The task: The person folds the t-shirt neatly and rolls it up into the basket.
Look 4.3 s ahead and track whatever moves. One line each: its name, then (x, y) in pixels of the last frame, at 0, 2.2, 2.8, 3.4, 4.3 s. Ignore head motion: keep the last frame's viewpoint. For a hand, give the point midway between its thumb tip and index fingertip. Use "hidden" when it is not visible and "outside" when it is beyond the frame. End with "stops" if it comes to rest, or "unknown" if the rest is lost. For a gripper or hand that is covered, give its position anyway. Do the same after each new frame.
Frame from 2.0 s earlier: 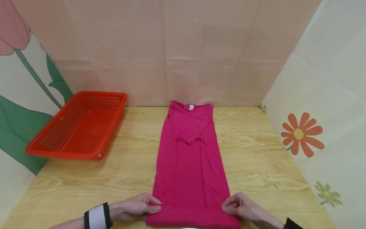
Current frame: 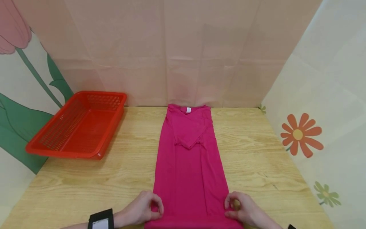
left hand: (172, 216) (170, 219) (173, 225) (169, 214) (167, 212)
right hand: (235, 211) (235, 219) (229, 223) (232, 214) (235, 209)

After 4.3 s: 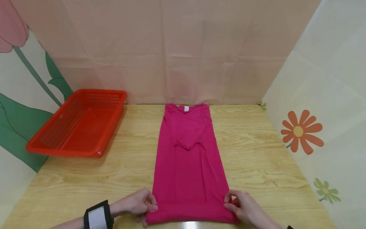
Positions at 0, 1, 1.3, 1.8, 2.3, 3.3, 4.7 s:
left hand: (167, 210) (171, 210) (176, 219) (182, 214) (180, 207) (174, 200) (173, 200)
right hand: (234, 206) (227, 210) (224, 217) (221, 213) (224, 212) (228, 201) (230, 202)

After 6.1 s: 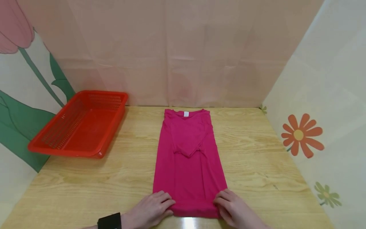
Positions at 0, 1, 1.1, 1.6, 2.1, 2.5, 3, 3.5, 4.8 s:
pink t-shirt: (188, 163) (188, 161) (188, 161) (188, 159) (188, 159) (188, 157) stops
left hand: (184, 209) (179, 198) (184, 199) (188, 201) (186, 197) (186, 196) (186, 193) (187, 198) (187, 190)
right hand: (223, 206) (220, 201) (220, 201) (220, 200) (217, 198) (210, 201) (212, 195) (211, 188) (215, 194)

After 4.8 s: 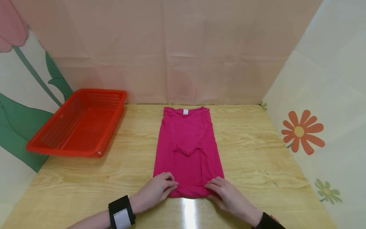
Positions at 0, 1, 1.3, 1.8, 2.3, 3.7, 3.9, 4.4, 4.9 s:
left hand: (187, 188) (186, 185) (186, 182) (185, 177) (182, 174) (181, 180) (184, 183) (183, 180) (183, 176)
right hand: (215, 192) (216, 183) (215, 181) (218, 181) (218, 177) (222, 178) (222, 177) (222, 176) (214, 180)

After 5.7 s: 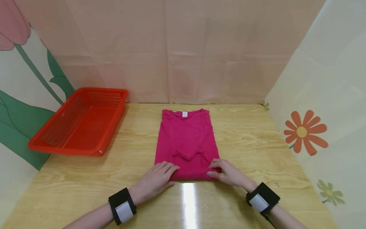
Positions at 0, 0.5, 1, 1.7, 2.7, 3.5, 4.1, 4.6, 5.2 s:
pink t-shirt: (187, 146) (187, 144) (187, 143) (186, 143) (186, 141) (186, 139) stops
left hand: (187, 176) (184, 172) (183, 167) (183, 164) (184, 166) (183, 157) (184, 161) (182, 159) (182, 154)
right hand: (216, 174) (217, 170) (217, 165) (212, 169) (213, 162) (213, 163) (212, 159) (214, 160) (213, 154)

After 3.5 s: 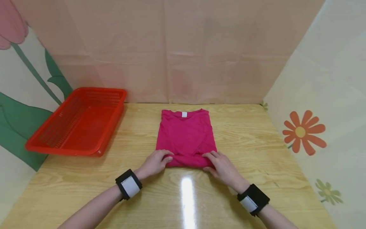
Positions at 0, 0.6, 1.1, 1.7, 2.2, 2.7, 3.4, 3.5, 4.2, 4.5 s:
right hand: (212, 163) (212, 159) (214, 160) (212, 154) (210, 157) (206, 154) (206, 151) (206, 151) (208, 149) (210, 152)

